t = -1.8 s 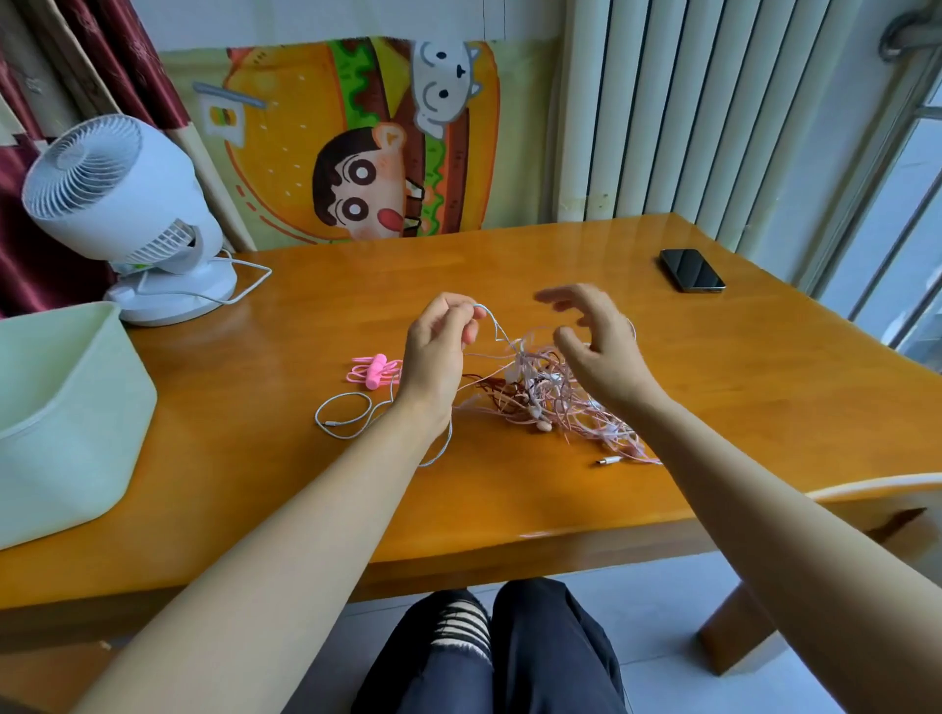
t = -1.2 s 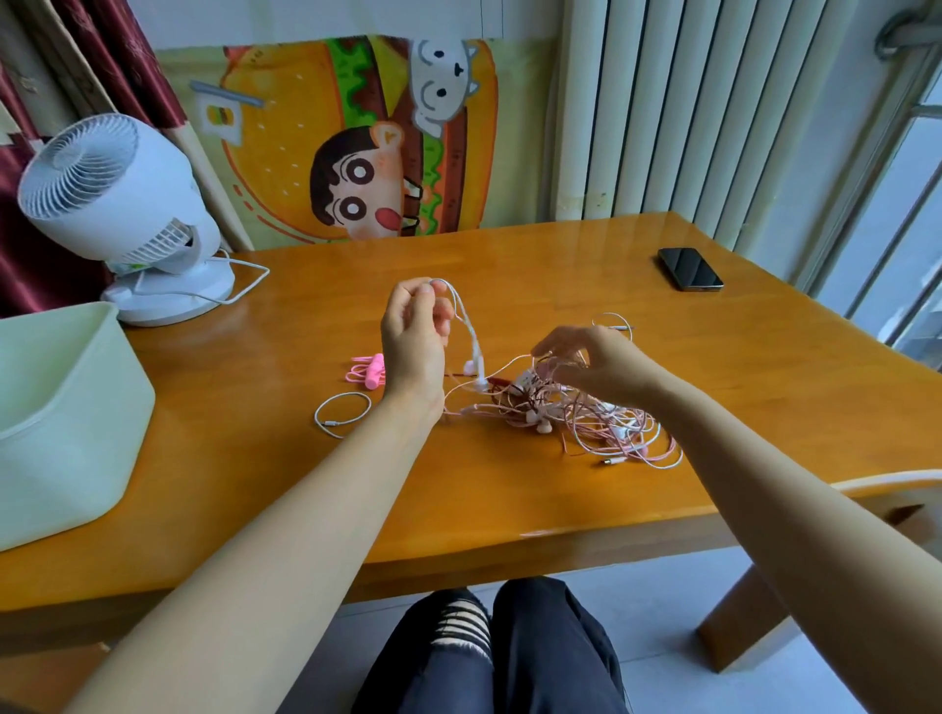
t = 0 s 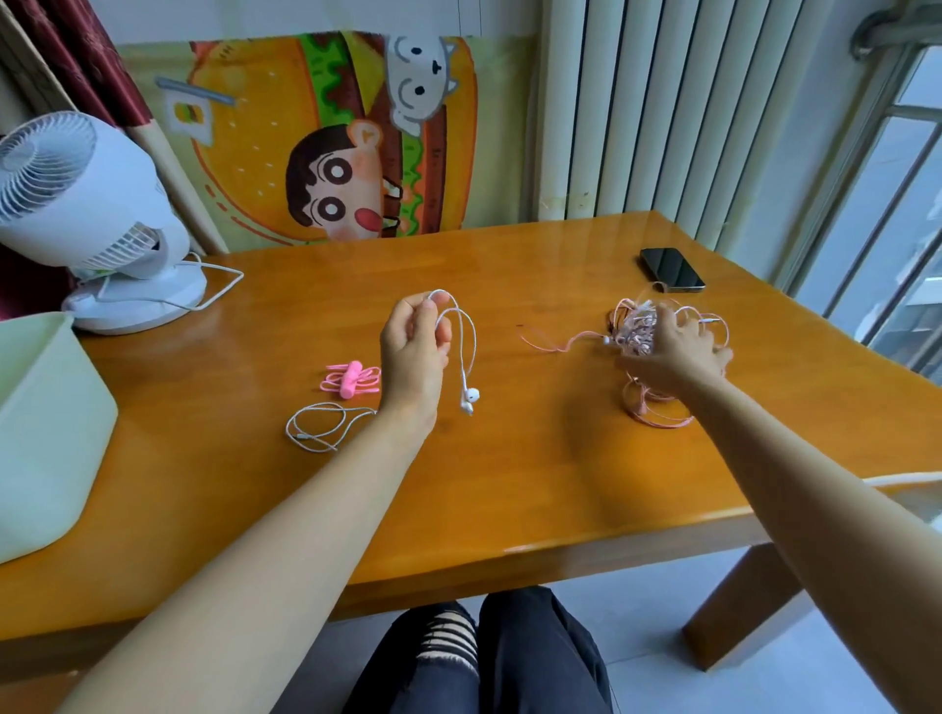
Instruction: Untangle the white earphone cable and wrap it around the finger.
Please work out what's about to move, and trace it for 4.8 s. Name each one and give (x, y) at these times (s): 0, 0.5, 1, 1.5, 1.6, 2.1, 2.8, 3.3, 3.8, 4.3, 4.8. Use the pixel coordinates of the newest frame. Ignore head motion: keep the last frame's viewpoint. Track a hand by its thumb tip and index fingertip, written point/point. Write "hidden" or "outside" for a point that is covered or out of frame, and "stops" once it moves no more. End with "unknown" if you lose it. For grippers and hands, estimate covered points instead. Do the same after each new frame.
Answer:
white earphone cable: (453, 312) (471, 355) (455, 366) (446, 382) (448, 382) (434, 350) (394, 454) (414, 368) (424, 430) (447, 473) (434, 487)
tangled bundle of earphones: (648, 342) (671, 352) stops
left hand: (428, 302)/(452, 300) (475, 333)/(486, 343) (395, 378)/(420, 397) (428, 374)/(437, 383) (431, 380)/(440, 382) (416, 343)/(413, 343) (384, 352)/(429, 366) (392, 331)/(431, 335) (423, 348)/(455, 358) (426, 397)/(453, 436) (408, 392)/(444, 417)
right hand: (614, 354)/(659, 314) (481, 364)/(477, 378) (555, 342)/(546, 353) (458, 373)/(463, 387) (457, 393)/(466, 388) (446, 350)/(444, 367) (393, 556)/(381, 584) (400, 388)/(428, 364) (421, 385)/(426, 387) (435, 441)/(418, 472) (451, 601)/(479, 624)

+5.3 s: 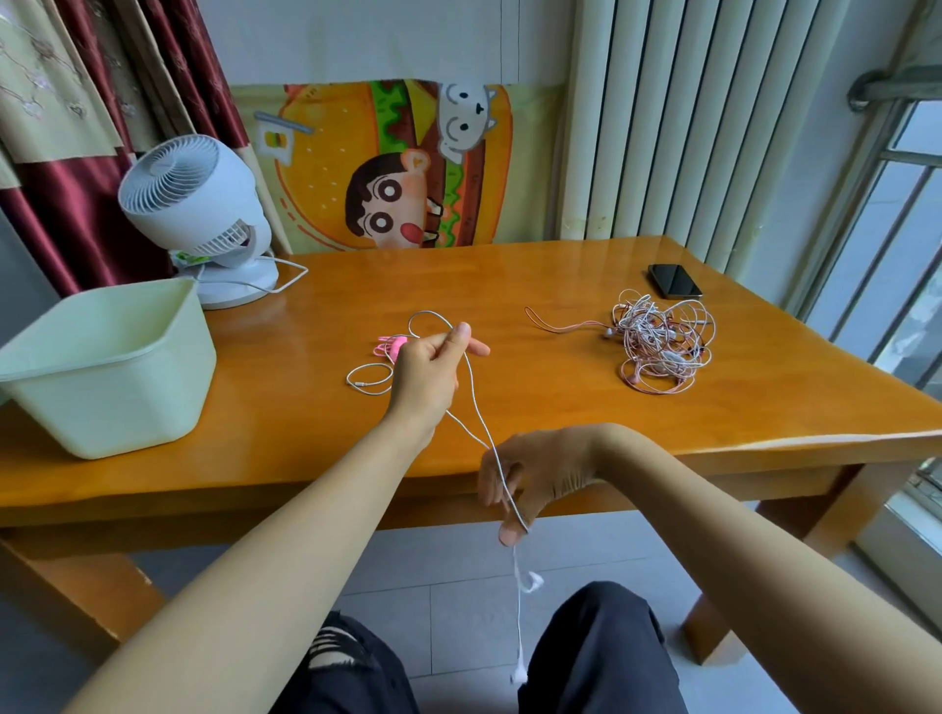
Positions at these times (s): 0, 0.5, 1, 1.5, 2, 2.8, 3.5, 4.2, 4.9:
white earphone cable: (475, 397) (459, 395) (469, 407) (477, 409) (481, 413) (479, 359) (477, 367) (441, 353) (437, 347)
left hand: (461, 321)/(485, 347) (457, 324)/(483, 353) (484, 324)/(505, 330) (478, 329)/(504, 350) (505, 347)/(505, 390) (473, 358)/(473, 394) (467, 378)/(459, 412) (430, 342)/(433, 373) (426, 341)/(441, 376)
right hand: (495, 532)/(480, 503) (484, 473)/(478, 485) (480, 360)/(478, 351) (479, 460)/(462, 462) (498, 332)/(483, 372) (536, 297)/(533, 332) (520, 277)/(526, 316) (460, 341)/(451, 358) (458, 323)/(461, 347)

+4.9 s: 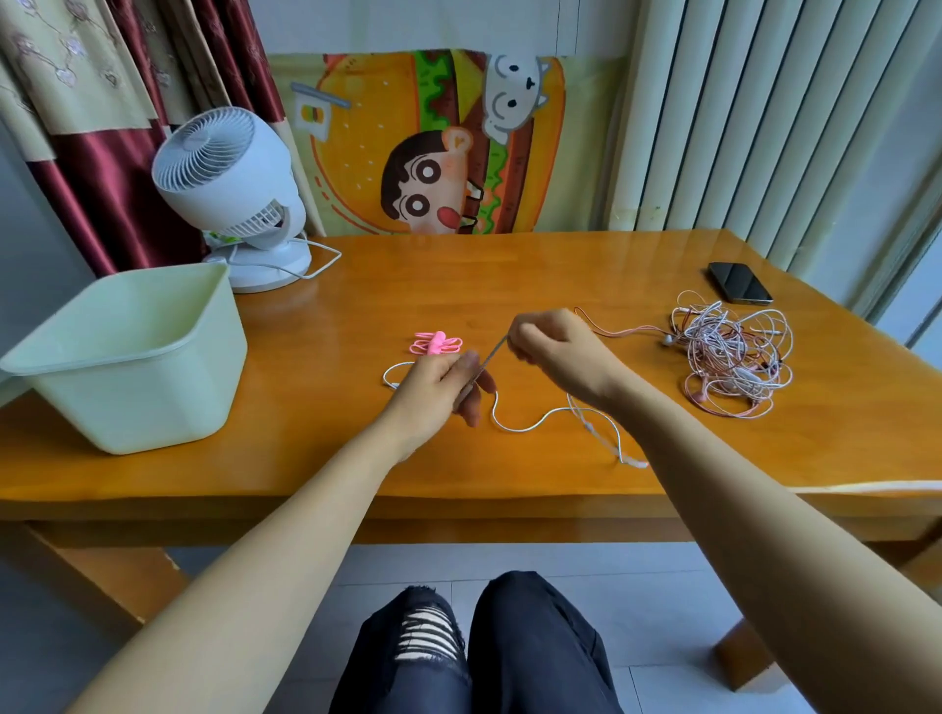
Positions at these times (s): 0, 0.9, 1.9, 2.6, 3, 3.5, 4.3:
white earphone cable: (489, 358) (494, 358) (460, 363) (485, 388) (498, 331) (499, 360) (492, 376)
left hand: (475, 350)/(490, 390) (497, 332)/(500, 380) (452, 304)/(475, 329) (473, 322)/(496, 345) (473, 294)/(490, 321) (503, 328)/(505, 375) (493, 352)/(497, 392)
right hand: (514, 333)/(518, 360) (524, 322)/(526, 348) (491, 410)/(499, 445) (500, 402)/(500, 433) (515, 352)/(514, 383) (529, 327)/(529, 354) (510, 352)/(523, 360)

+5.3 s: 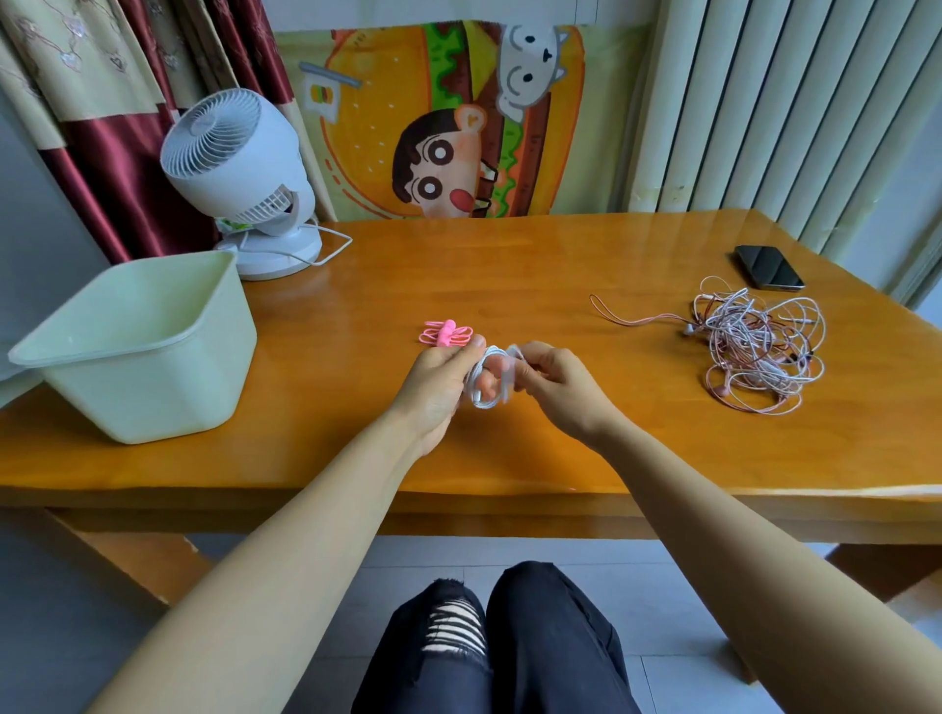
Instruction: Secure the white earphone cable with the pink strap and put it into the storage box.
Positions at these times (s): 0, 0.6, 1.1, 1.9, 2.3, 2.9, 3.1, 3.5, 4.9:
white earphone cable: (492, 377) (476, 389) (459, 365) (386, 341) (410, 344) (458, 350) (464, 357) (468, 360) (485, 352)
bunch of pink straps: (446, 334) (446, 334) (446, 334) (436, 326) (453, 326) (533, 316) (524, 311) (517, 333) (580, 339)
left hand: (483, 337)/(507, 355) (487, 366)/(484, 388) (456, 322)/(465, 338) (368, 309)/(382, 333) (391, 309)/(411, 331) (435, 308)/(451, 339) (479, 311)/(471, 344) (509, 331)/(496, 353) (491, 324)/(491, 348)
right hand: (501, 358)/(499, 381) (486, 358)/(495, 360) (476, 342)/(469, 360) (438, 352)/(434, 322) (454, 334)/(462, 331) (533, 305)/(510, 335) (516, 325)/(504, 339) (506, 349)/(506, 331) (566, 362)/(565, 341)

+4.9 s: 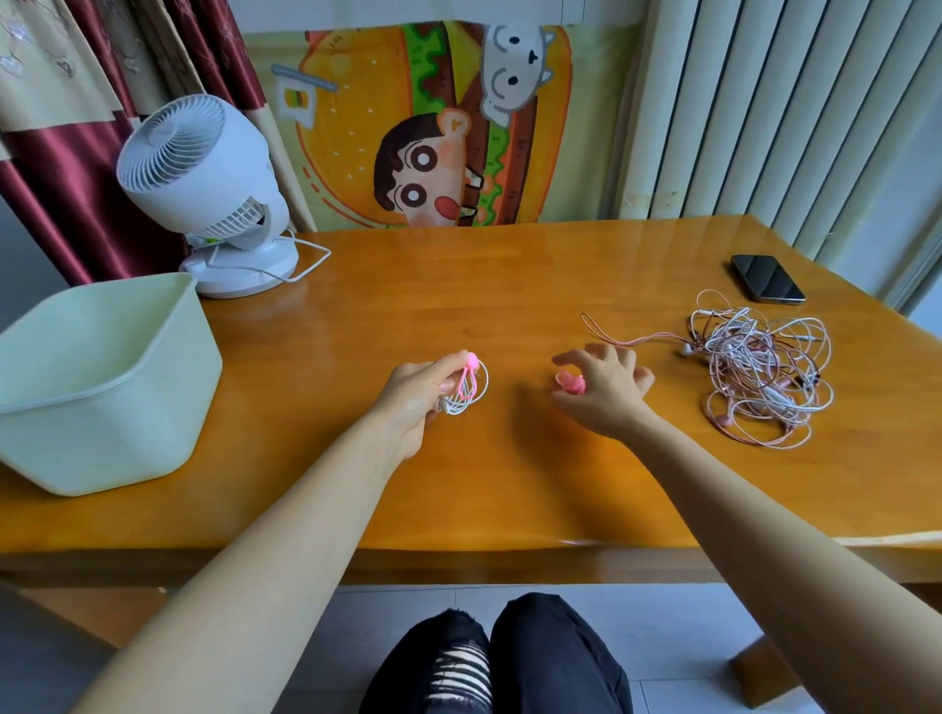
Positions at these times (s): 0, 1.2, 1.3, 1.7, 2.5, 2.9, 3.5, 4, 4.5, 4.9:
white earphone cable: (467, 387) (452, 379) (452, 372) (470, 395) (486, 406) (492, 405) (477, 393) (484, 394) (478, 389) (465, 386)
bunch of pink straps: (570, 383) (616, 403) stops
single pink strap: (468, 374) (475, 359) (476, 359) (560, 345) (493, 374) (504, 372) (478, 353) (469, 354) (456, 354) (446, 342)
left hand: (473, 355)/(473, 383) (475, 346)/(471, 371) (476, 344)/(470, 367) (460, 359)/(447, 384) (490, 364)/(480, 401) (493, 358)/(492, 392) (492, 348)/(487, 373) (481, 345)/(486, 377) (458, 331)/(471, 362) (449, 323)/(456, 343)
right hand: (556, 390)/(554, 366) (475, 367)/(478, 379) (475, 366)/(477, 381) (549, 336)/(551, 350) (490, 395)/(494, 405) (500, 383)/(502, 393) (497, 395)/(483, 402) (500, 347)/(502, 335) (471, 360)/(473, 348) (464, 370)/(463, 380)

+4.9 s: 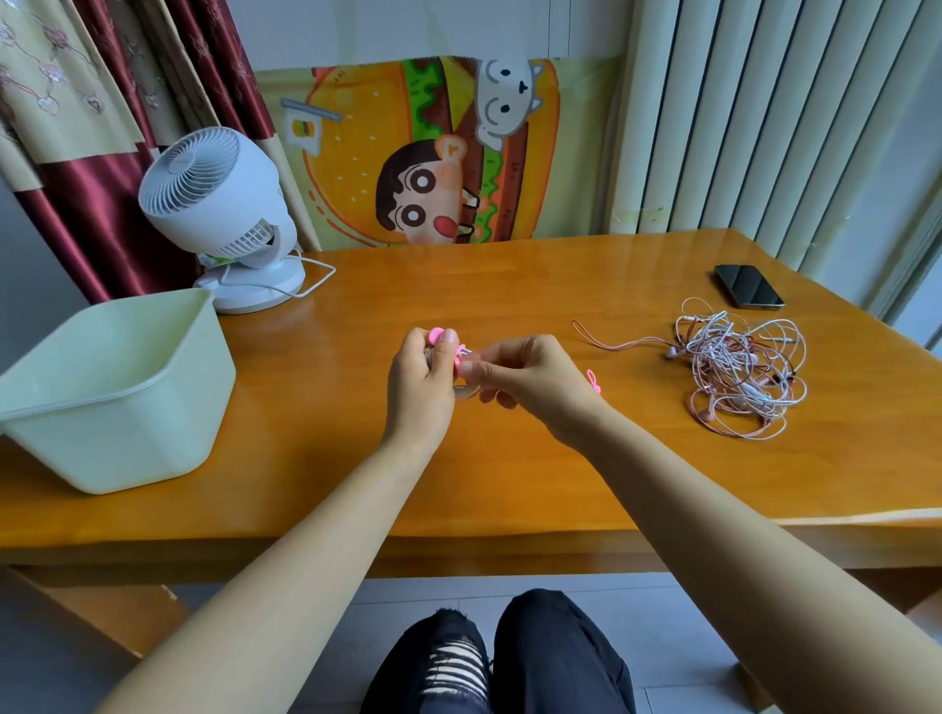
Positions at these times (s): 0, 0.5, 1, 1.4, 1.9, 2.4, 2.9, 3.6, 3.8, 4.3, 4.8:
white earphone cable: (464, 383) (470, 382) (474, 389) (475, 384) (476, 385) (475, 381) (482, 389) (478, 395) (485, 397) (475, 399) (422, 391)
single pink strap: (446, 343) (459, 341) (465, 343) (463, 340) (472, 338) (481, 343) (476, 348) (477, 352) (482, 356) (473, 358) (426, 354)
left hand: (448, 326)/(454, 344) (459, 326)/(469, 346) (470, 333)/(485, 351) (471, 333)/(482, 344) (458, 331)/(473, 315) (469, 332)/(483, 337) (460, 338)/(488, 369) (464, 342)/(485, 348) (465, 347)/(471, 395) (451, 346)/(474, 374) (403, 360)/(413, 367)
right hand: (462, 367)/(462, 376) (466, 370)/(474, 367) (473, 357)/(494, 360) (481, 351)/(460, 340) (473, 341)/(467, 339) (494, 322)/(495, 327) (476, 347)/(473, 338) (471, 356)/(478, 345) (476, 352)/(483, 343) (467, 357)/(474, 352) (432, 368)/(429, 362)

